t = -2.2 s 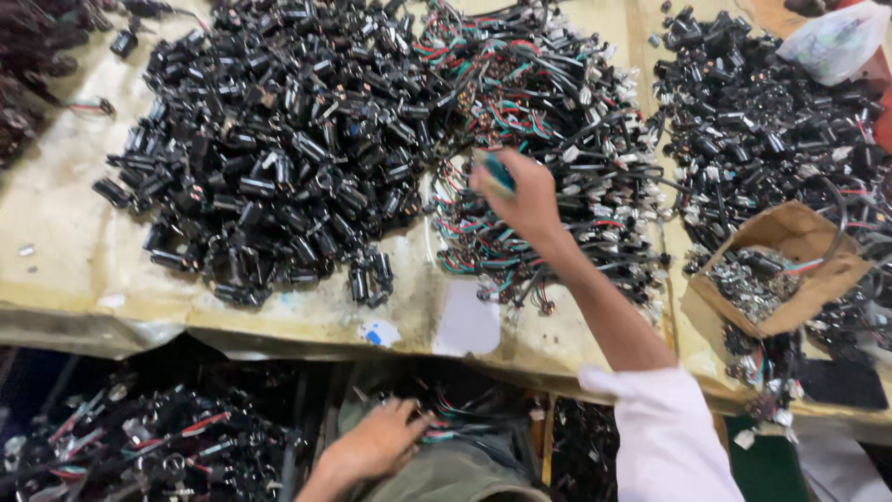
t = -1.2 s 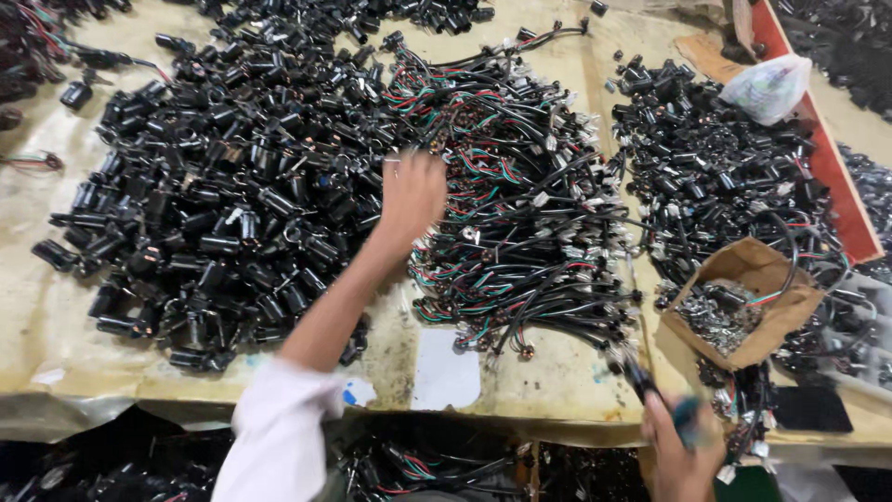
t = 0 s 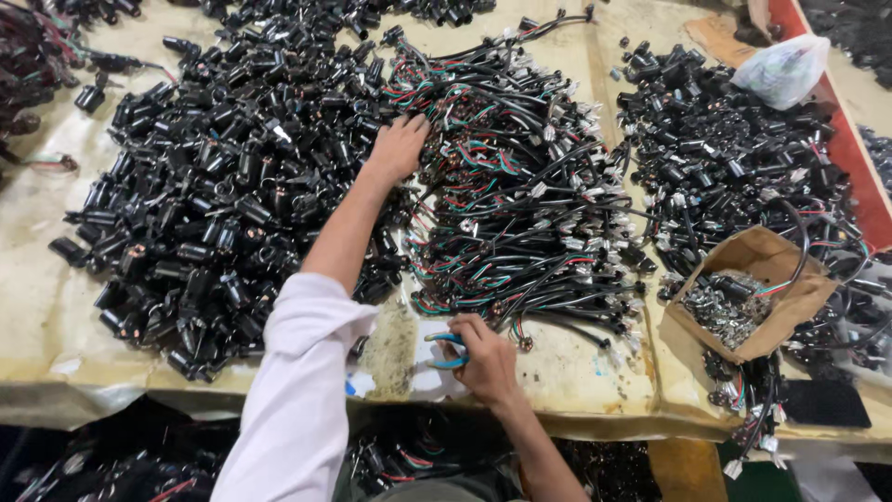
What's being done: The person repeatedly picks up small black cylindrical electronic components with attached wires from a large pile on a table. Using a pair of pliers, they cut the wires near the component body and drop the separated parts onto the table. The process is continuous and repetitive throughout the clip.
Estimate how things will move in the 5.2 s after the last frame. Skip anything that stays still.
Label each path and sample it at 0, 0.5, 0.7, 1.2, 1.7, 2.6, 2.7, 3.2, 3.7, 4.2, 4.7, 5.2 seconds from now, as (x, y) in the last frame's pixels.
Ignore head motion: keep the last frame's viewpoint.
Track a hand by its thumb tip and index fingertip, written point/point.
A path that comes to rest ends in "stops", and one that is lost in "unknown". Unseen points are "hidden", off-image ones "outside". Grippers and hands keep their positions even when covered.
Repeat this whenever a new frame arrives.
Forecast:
blue-handled pliers: (452, 350) (463, 347) (459, 350) (420, 339) (462, 332) (468, 310) (516, 296) (412, 375) (433, 373) (466, 473) (544, 483) (504, 370)
black cylindrical component: hidden hidden hidden hidden hidden hidden hidden (367, 331) (388, 377) (425, 491) outside outside
black cable with colored wires: hidden hidden hidden hidden hidden hidden hidden hidden hidden (419, 383) (440, 432) outside
left hand: (413, 160)/(424, 127) (385, 182)/(398, 166) (369, 195)/(388, 178) (295, 242)/(318, 214) (422, 232)/(413, 212) (401, 260)/(396, 232) (399, 257)/(394, 230) (389, 334)/(366, 302) (407, 391)/(410, 367) outside/(434, 476) outside outside
right hand: (444, 342)/(453, 331) (452, 340)/(462, 330) (449, 341)/(459, 331) (433, 338)/(427, 318) (460, 341)/(472, 321) (456, 293)/(456, 302) (495, 285)/(489, 293) (419, 382)/(417, 354) (431, 381)/(431, 357) (441, 478)/(436, 468) outside (478, 390)/(490, 379)

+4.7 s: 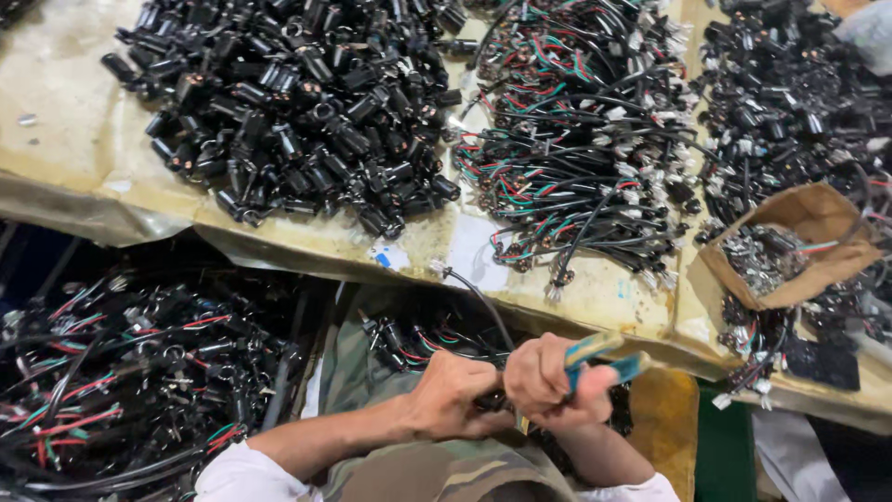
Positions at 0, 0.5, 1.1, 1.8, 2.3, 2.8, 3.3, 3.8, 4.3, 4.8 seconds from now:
blue-handled pliers: (592, 361) (551, 270) (484, 284) (644, 298) (623, 371) (562, 358) (626, 323) (507, 270) (481, 241) (483, 253)
black cylindrical component: (491, 397) (424, 385) hidden hidden hidden hidden hidden hidden hidden hidden
black cable with colored wires: (488, 310) (474, 414) hidden hidden hidden hidden hidden hidden hidden hidden
black cylindrical component: hidden hidden hidden (450, 270) (471, 335) (464, 351) (462, 370) hidden hidden hidden
black cable with colored wires: hidden hidden hidden (600, 224) (561, 272) (493, 279) (504, 311) hidden hidden hidden
black cylindrical component: hidden hidden hidden hidden hidden hidden hidden hidden (425, 211) (430, 257)
left hand: (509, 418)/(484, 397) (417, 412)/(439, 396) (424, 227)/(416, 204) (472, 288)/(471, 265) (492, 358)/(497, 339) (481, 370)/(480, 350) (470, 390)/(471, 374) (411, 285)/(421, 273) (439, 226)/(433, 192) (426, 268)/(449, 254)
right hand: (621, 391)/(566, 392) (521, 284)/(534, 276) (491, 299)/(481, 272) (569, 292)/(583, 279) (535, 352)/(554, 336) (521, 360)/(527, 345) (619, 353)/(579, 348) (487, 267)/(487, 252) (460, 268)/(473, 248) (472, 267)/(493, 250)

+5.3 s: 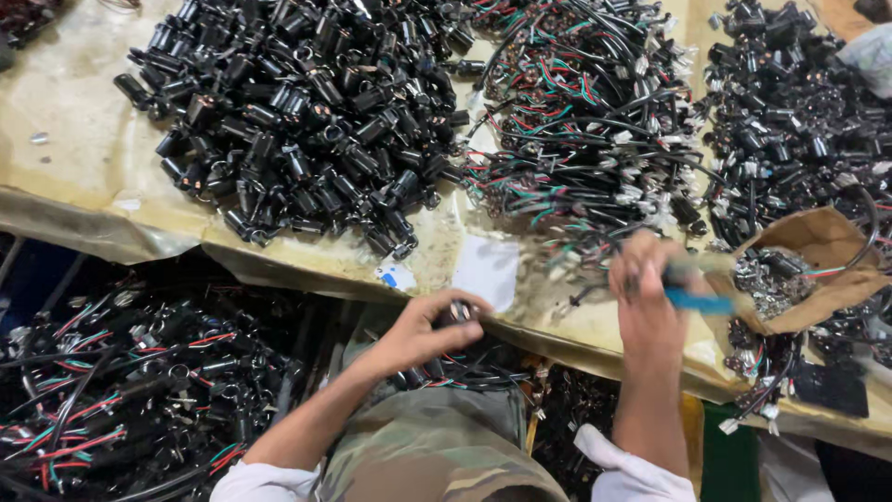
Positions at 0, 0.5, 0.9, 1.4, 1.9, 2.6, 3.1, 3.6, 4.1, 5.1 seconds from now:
blue-handled pliers: (689, 286) (633, 245) (505, 351) (603, 390) (593, 336) (633, 246) (573, 282) (467, 286) (468, 294) (529, 369)
black cylindrical component: (456, 314) (473, 319) (462, 368) (494, 417) (455, 380) (428, 359) hidden hidden hidden hidden
black cable with colored wires: hidden hidden (440, 287) (494, 331) (494, 333) (480, 374) hidden hidden hidden hidden
black cylindrical component: hidden hidden hidden hidden hidden hidden hidden (455, 192) (426, 252) (477, 370)
left hand: (473, 331)/(484, 313) (491, 335)/(498, 318) (471, 388)/(467, 369) (511, 438)/(502, 417) (485, 400)/(497, 384) (446, 389)/(461, 361) (444, 175)/(453, 150) (466, 210)/(459, 179) (455, 263)/(436, 238) (486, 390)/(500, 365)
right hand: (615, 267)/(624, 272) (584, 248)/(586, 247) (475, 369)/(480, 351) (618, 413)/(567, 414) (576, 330)/(593, 325) (623, 235)/(633, 233) (576, 277)/(561, 267) (483, 276)/(477, 267) (466, 295)/(470, 282) (527, 371)/(526, 356)

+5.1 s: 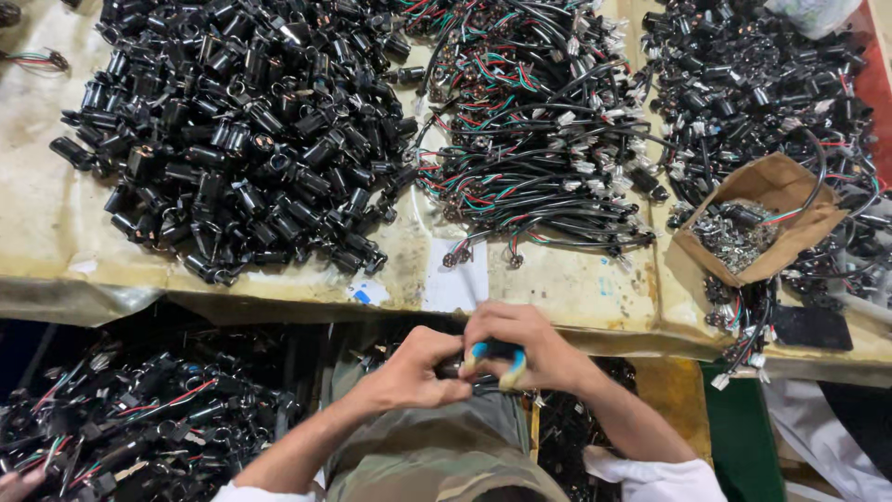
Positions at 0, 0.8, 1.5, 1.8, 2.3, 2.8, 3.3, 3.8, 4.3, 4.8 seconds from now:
blue-handled pliers: (496, 357) (558, 333) (473, 329) (547, 361) (501, 282) (441, 301) (446, 292) (574, 315) (477, 338) (567, 363)
black cylindrical component: (450, 367) (431, 333) (425, 348) (471, 415) (401, 413) hidden hidden hidden hidden hidden
black cable with colored wires: (471, 296) (470, 283) (409, 312) (438, 357) (487, 435) hidden hidden hidden hidden hidden
black cylindrical component: hidden hidden hidden hidden hidden hidden (394, 247) (401, 304) (431, 355) (467, 407)
black cable with colored wires: hidden hidden hidden hidden hidden (516, 230) (516, 230) (531, 245) (438, 282) (467, 305)
left hand: (462, 384)/(472, 358) (454, 350)/(457, 344) (446, 364)/(438, 347) (483, 429)/(472, 414) (405, 442)/(422, 424) (415, 188)/(399, 163) (417, 257)/(396, 232) (394, 295)/(414, 305) (455, 366)/(454, 352) (481, 414)/(472, 394)
right hand: (496, 359)/(491, 344) (493, 330)/(507, 318) (447, 352)/(459, 334) (572, 387)/(525, 394) (473, 296)/(474, 285) (444, 304)/(441, 286) (445, 304)/(449, 282) (507, 316)/(524, 298) (470, 351)/(470, 331) (587, 377)/(535, 376)

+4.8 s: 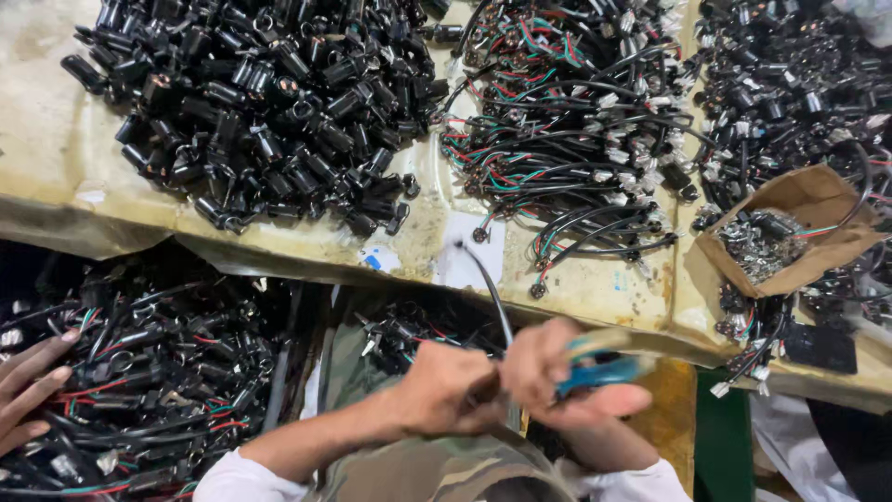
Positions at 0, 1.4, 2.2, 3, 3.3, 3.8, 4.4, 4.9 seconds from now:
blue-handled pliers: (592, 365) (491, 271) (524, 267) (499, 360) (533, 348) (591, 356) (612, 210) (472, 268)
black cylindrical component: hidden hidden (424, 255) (454, 367) (451, 349) (479, 378) hidden hidden
black cable with colored wires: hidden hidden hidden (455, 306) (435, 289) (464, 299) hidden hidden
left hand: (492, 403)/(484, 383) (402, 161)/(394, 145) (452, 278)/(436, 251) (471, 391)/(463, 371) (468, 362)/(466, 347) (481, 412)/(474, 394) (414, 320)/(420, 301) (421, 220)/(412, 192)
right hand: (614, 382)/(555, 374) (489, 273)/(504, 263) (510, 270)/(520, 260) (475, 370)/(478, 349) (493, 354)/(500, 338) (581, 383)/(554, 370) (572, 195)/(578, 195) (478, 285)/(479, 254)

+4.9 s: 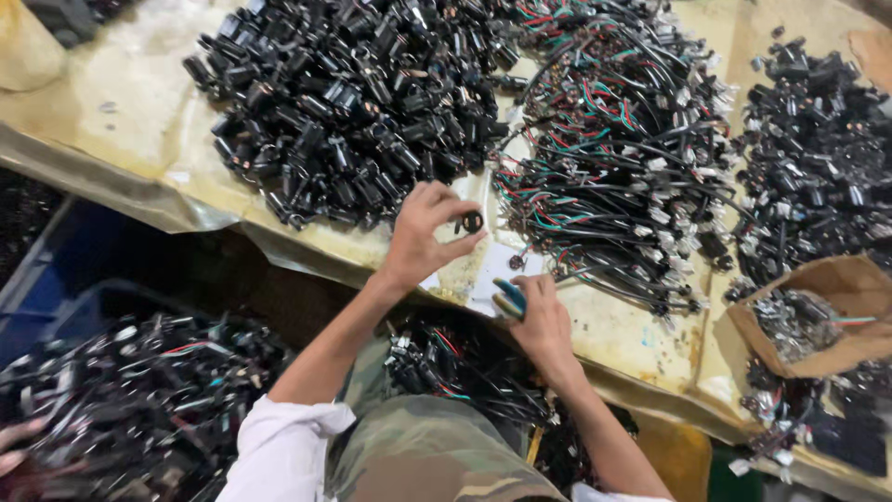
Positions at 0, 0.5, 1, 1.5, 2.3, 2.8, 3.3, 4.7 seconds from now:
blue-handled pliers: (510, 298) (547, 313) (630, 382) (525, 346) (614, 287) (576, 296) (623, 285) (501, 288)
black cylindrical component: (470, 222) (491, 290) (491, 337) (479, 354) (456, 399) hidden hidden hidden
black cable with colored wires: hidden hidden (614, 283) (482, 284) (531, 443) hidden hidden hidden
black cylindrical component: hidden hidden hidden hidden hidden hidden (471, 250) (459, 283)
black cable with colored wires: hidden hidden hidden hidden hidden hidden (629, 283) (579, 245)
left hand: (476, 244)/(472, 217) (498, 304)/(497, 279) (507, 359)/(518, 330) (494, 372)/(497, 353) (456, 432)/(477, 415) (448, 234)/(446, 213) (460, 235)/(478, 227) (464, 275)/(475, 281)
right hand: (514, 316)/(519, 286) (527, 317)/(533, 308) (547, 350)/(565, 339) (498, 354)/(516, 343) (599, 293)/(612, 288) (577, 303)/(596, 294) (615, 272)/(617, 272) (509, 302)/(511, 275)

